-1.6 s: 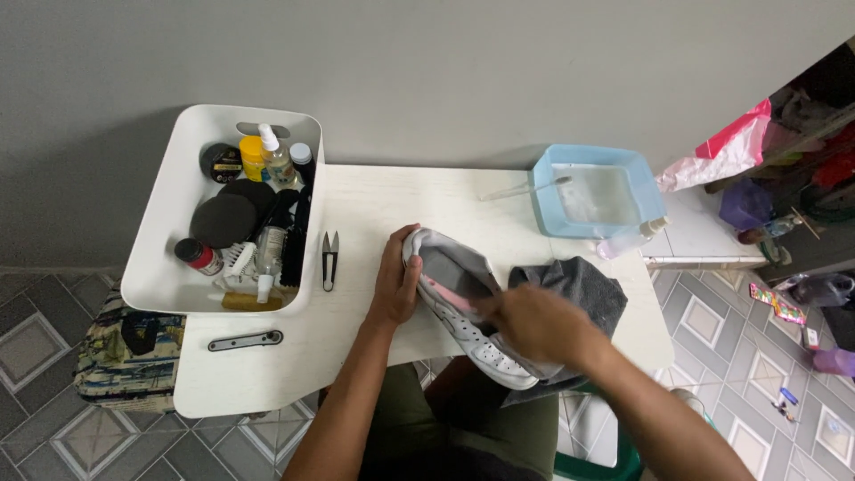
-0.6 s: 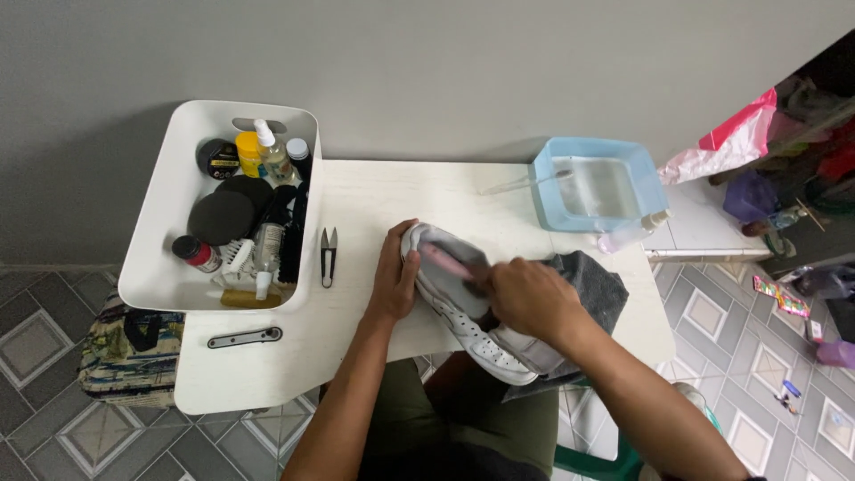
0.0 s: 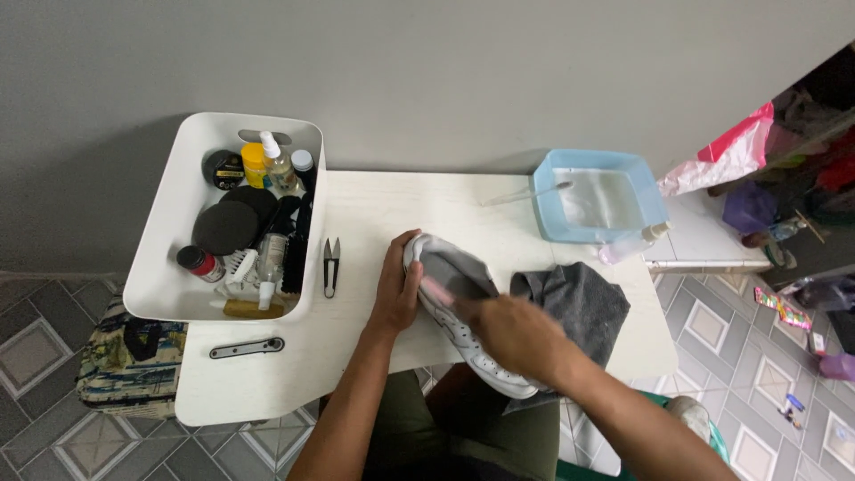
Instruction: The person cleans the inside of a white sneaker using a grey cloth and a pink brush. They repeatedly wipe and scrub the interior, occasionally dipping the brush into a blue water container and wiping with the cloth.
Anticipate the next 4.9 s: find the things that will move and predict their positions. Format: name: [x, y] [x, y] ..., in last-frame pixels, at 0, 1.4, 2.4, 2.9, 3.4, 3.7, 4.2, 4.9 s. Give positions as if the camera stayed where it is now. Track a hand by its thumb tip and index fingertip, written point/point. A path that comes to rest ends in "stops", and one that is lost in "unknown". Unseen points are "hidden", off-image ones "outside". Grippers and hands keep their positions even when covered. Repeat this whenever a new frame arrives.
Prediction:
pink long-handled brush: [454, 302] [479, 296] [477, 315] [488, 305] [532, 325] [531, 333] [531, 331] [518, 307]
right hand: [477, 329]/[481, 351] [502, 323]/[514, 336] [508, 349]/[514, 370] [517, 325]/[499, 325] [569, 351]/[577, 315] [552, 365]/[558, 340] [543, 368]/[545, 352] [515, 348]/[524, 345]

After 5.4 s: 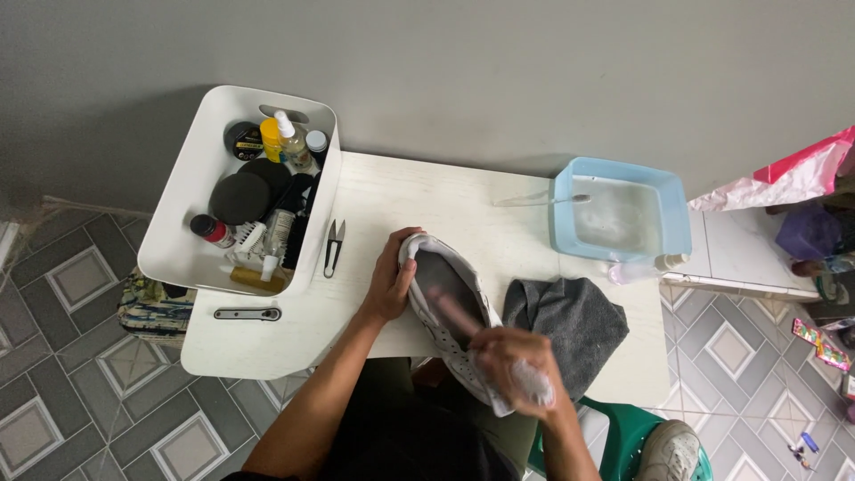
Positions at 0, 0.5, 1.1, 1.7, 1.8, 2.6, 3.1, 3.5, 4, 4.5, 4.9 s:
pink long-handled brush: [484, 339] [483, 335] [470, 336] [475, 317] [469, 328] [468, 305] [466, 302] [482, 322] [489, 329] stops
right hand: [478, 365]/[476, 363] [483, 373]/[480, 361] [459, 360]/[463, 366] [459, 340]/[460, 343] [452, 340]/[451, 345] [462, 340]/[445, 323] [456, 308]/[451, 321] [494, 329]/[488, 366] [476, 348]/[465, 349] [472, 335]/[461, 338] [470, 323]/[461, 329]

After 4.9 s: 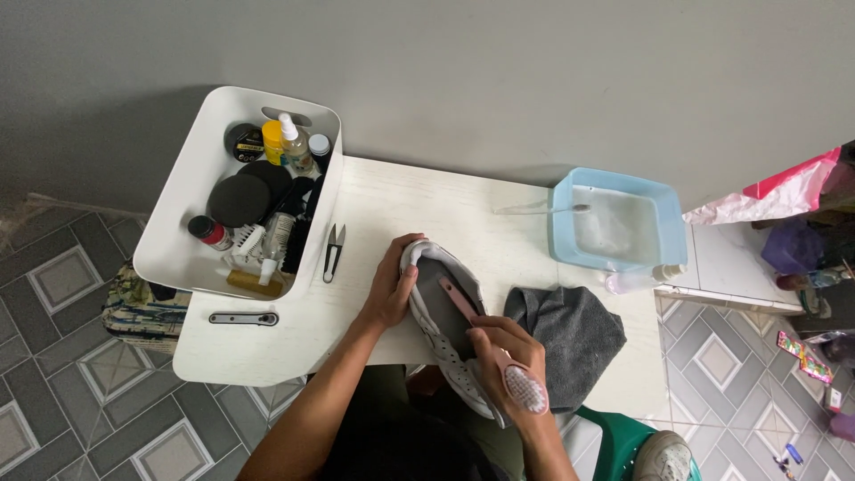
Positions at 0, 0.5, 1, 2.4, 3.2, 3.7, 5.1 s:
pink long-handled brush: [490, 342] [501, 336] [480, 354] [504, 362] [477, 335] [485, 322] [458, 317]
right hand: [473, 332]/[463, 338] [502, 325]/[485, 356] [457, 351]/[460, 329] [526, 407]/[522, 379] [496, 383]/[490, 358] [500, 362]/[490, 334] [476, 338]/[487, 364]

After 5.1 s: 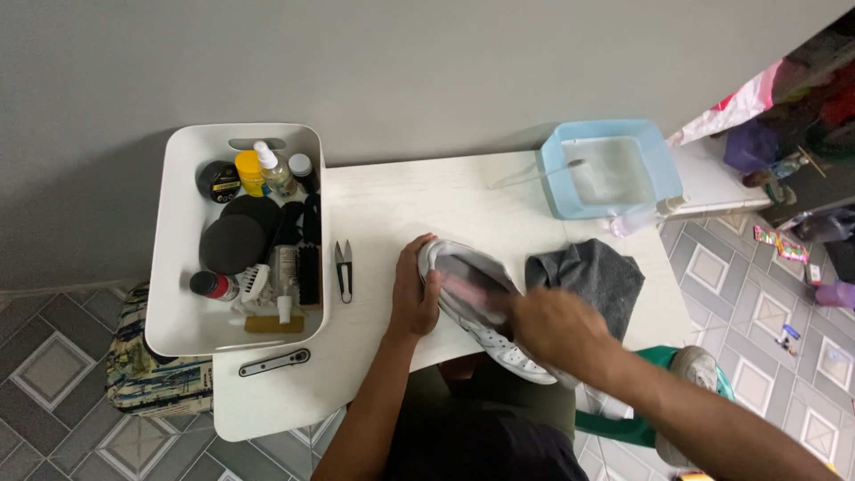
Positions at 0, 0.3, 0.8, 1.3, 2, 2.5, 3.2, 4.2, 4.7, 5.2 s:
pink long-handled brush: [492, 302] [488, 286] [486, 301] [486, 324] [487, 325] [495, 325] [478, 310] [520, 222] [525, 213] [525, 213]
grey cloth: [589, 283] [589, 283] [589, 283] [589, 283] [589, 283] [589, 283] [589, 283] [589, 283] [602, 312] [622, 300]
right hand: [517, 318]/[532, 339] [513, 309]/[503, 317] [519, 304]/[506, 312] [523, 337]/[535, 352] [539, 339]/[550, 346] [534, 341]/[527, 351] [519, 288]/[525, 312] [549, 246]/[535, 228] [613, 323]/[608, 305] [647, 300]/[665, 279]

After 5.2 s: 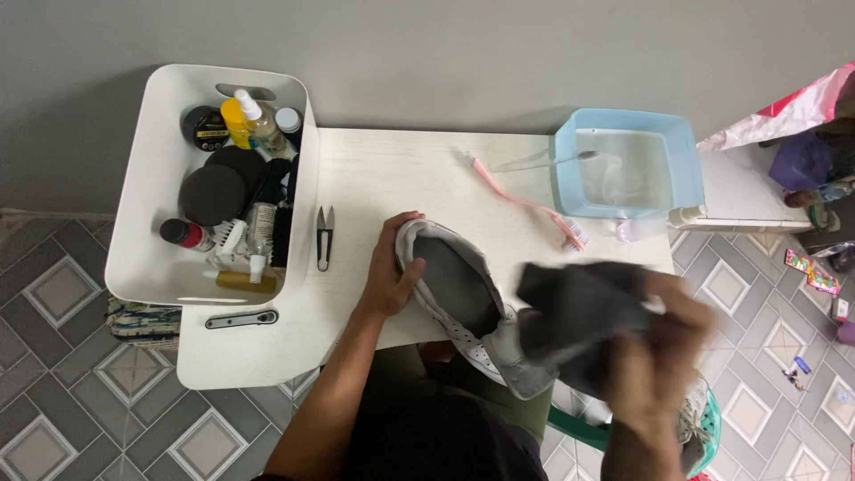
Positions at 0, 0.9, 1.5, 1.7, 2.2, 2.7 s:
white sneaker: [466, 305] [453, 306] [454, 315] stops
grey cloth: [585, 321] [406, 255] [410, 259] [421, 269] [407, 259] [413, 276]
right hand: [622, 322]/[646, 302] [445, 282]/[445, 288] [437, 281]/[441, 279] [462, 299]/[464, 293] [438, 281]/[439, 274] [456, 317]/[433, 297]

